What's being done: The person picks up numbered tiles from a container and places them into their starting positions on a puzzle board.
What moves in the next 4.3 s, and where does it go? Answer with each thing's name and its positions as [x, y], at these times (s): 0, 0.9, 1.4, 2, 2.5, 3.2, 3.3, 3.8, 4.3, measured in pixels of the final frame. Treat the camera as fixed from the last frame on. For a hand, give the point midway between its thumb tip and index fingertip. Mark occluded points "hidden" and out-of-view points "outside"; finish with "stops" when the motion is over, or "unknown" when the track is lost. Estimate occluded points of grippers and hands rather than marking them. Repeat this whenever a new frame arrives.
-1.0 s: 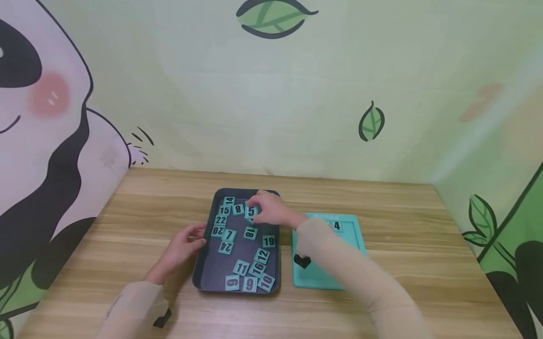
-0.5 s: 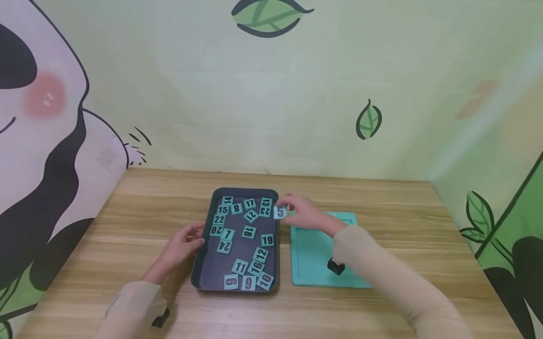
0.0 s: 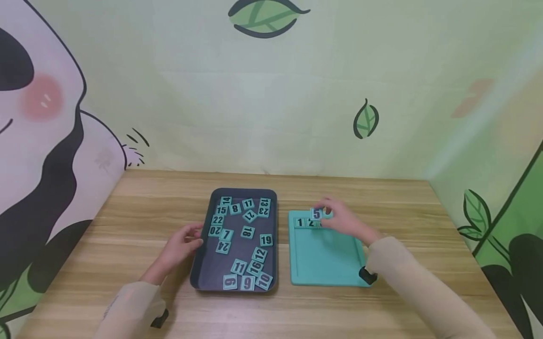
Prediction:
teal number 5 tile: [317, 215] [347, 226] [345, 225] hidden hidden [344, 223] stops
right hand: [310, 211] [338, 221] [337, 221] [330, 211] [309, 206] [280, 222] [275, 226] [252, 245] [237, 268]

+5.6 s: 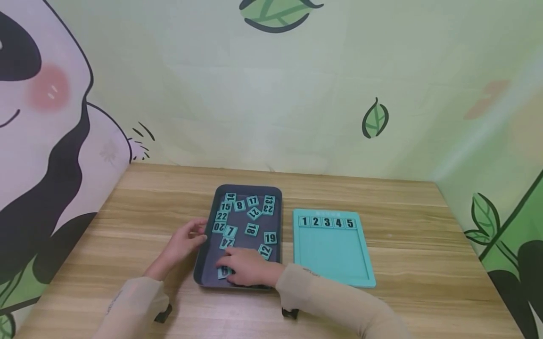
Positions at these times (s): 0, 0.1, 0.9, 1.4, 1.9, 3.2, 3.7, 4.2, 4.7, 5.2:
teal number 6 tile: [224, 272] [224, 271] [239, 258] [276, 231] [304, 227] [305, 233] stops
right hand: [222, 264] [224, 263] [242, 251] [275, 227] [300, 223] [295, 221] [279, 215] [245, 206] [229, 215] [229, 224]

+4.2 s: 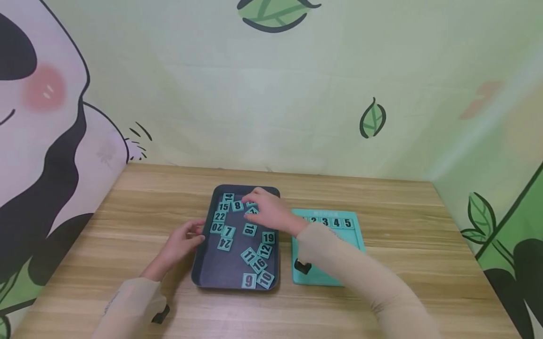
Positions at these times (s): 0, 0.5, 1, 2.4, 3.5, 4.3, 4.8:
teal number 7 tile: [228, 232] [228, 232] [229, 232] [263, 208] [316, 231] stops
right hand: [243, 206] [227, 215] [227, 224] [261, 205] [310, 227] [297, 214] [263, 199]

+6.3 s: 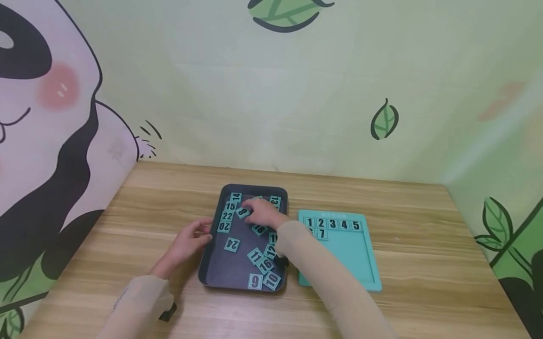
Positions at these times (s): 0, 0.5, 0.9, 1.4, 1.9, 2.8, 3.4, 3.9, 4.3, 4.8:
teal number 8 tile: [243, 212] [240, 215] [239, 221] [238, 224] [240, 216] [284, 217] [315, 221] [329, 227] [335, 232] [335, 234]
right hand: [242, 209] [242, 208] [239, 215] [239, 218] [241, 211] [282, 212] [310, 217] [324, 222] [328, 227] [328, 229]

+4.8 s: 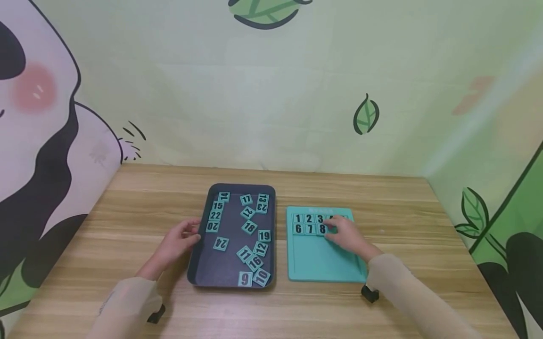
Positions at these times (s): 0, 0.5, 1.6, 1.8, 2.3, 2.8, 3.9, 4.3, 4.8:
right hand: [316, 224] [316, 225] [292, 209] [283, 208] [271, 209] [264, 214] [257, 222] [254, 226] [243, 253]

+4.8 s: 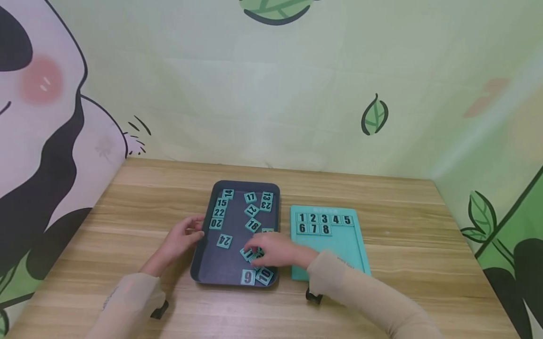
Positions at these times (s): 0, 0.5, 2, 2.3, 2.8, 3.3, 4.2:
teal number 9 tile: [248, 277] [248, 276] [276, 240] [308, 233] [335, 227] stops
right hand: [246, 251] [243, 266] [274, 234] [302, 229] [326, 223] [331, 225] [322, 221]

